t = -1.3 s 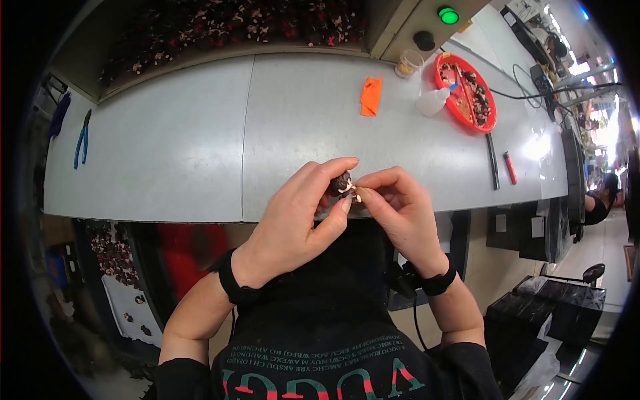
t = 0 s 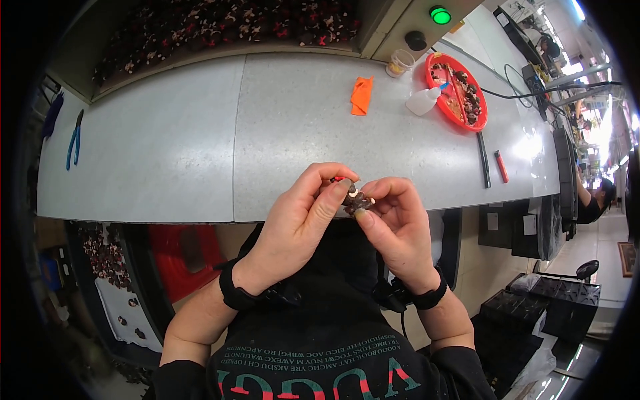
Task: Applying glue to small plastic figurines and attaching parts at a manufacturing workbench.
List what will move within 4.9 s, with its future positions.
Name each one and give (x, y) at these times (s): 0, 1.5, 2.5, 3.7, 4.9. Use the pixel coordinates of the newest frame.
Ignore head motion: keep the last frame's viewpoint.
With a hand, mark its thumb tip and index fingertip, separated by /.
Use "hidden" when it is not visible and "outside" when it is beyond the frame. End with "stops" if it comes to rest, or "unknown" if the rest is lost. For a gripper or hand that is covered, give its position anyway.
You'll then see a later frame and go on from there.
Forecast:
small brown plastic figurine with red bow: (353, 197) (341, 213) (350, 208) (353, 204) (349, 211)
left hand: (340, 188)/(351, 181) (339, 189)/(351, 193) (343, 226)/(360, 175) (348, 220)/(359, 178) (342, 227)/(356, 197)
right hand: (362, 217)/(371, 190) (334, 233)/(355, 218) (360, 223)/(361, 206) (369, 216)/(370, 197) (357, 226)/(364, 217)

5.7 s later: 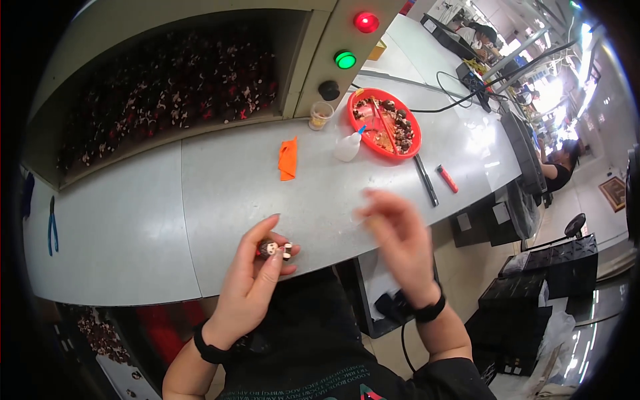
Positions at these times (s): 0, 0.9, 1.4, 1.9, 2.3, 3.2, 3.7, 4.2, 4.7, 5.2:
small brown plastic figurine with red bow: (275, 249) (281, 255) (286, 259) (286, 260) (283, 257) (277, 252) (286, 258) (288, 259) (290, 262) (293, 263)
white glue bottle with blue nozzle: (348, 147) (402, 219) (362, 261) (352, 261) (350, 260) (337, 144) (333, 142) stops
left hand: (280, 257)/(277, 218) (291, 274)/(277, 225) (298, 285)/(286, 230) (299, 286)/(288, 229) unknown
right hand: (368, 222)/(371, 198) (386, 231)/(393, 201) (353, 287)/(365, 252) (344, 284)/(357, 253) (342, 283)/(358, 252) (335, 155)/(344, 142) (308, 273)/(296, 242) (304, 271)/(293, 240) (303, 273)/(298, 246) (306, 276)/(300, 248)

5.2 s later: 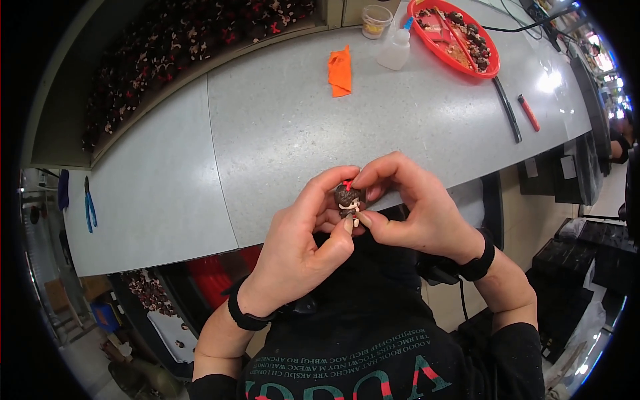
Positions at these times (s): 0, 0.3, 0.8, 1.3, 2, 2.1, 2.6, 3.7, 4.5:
small brown plastic figurine with red bow: (349, 203) (350, 203) (353, 207) (355, 212) (354, 205) (357, 207) (355, 211) (359, 212) (360, 221)
left hand: (340, 227)/(350, 170) (341, 226)/(352, 171) (340, 225)/(357, 172) (341, 226)/(358, 172) (353, 224)/(357, 169) (354, 225)/(359, 173) (353, 231)/(354, 178) (364, 239)/(359, 180) (365, 246)/(362, 188)
right hand: (365, 221)/(359, 184) (365, 220)/(358, 184) (369, 222)/(360, 182) (368, 224)/(363, 188) (372, 221)/(366, 181) (374, 223)/(368, 185) (376, 221)/(371, 191) (377, 223)/(370, 190) (379, 227)/(372, 201)

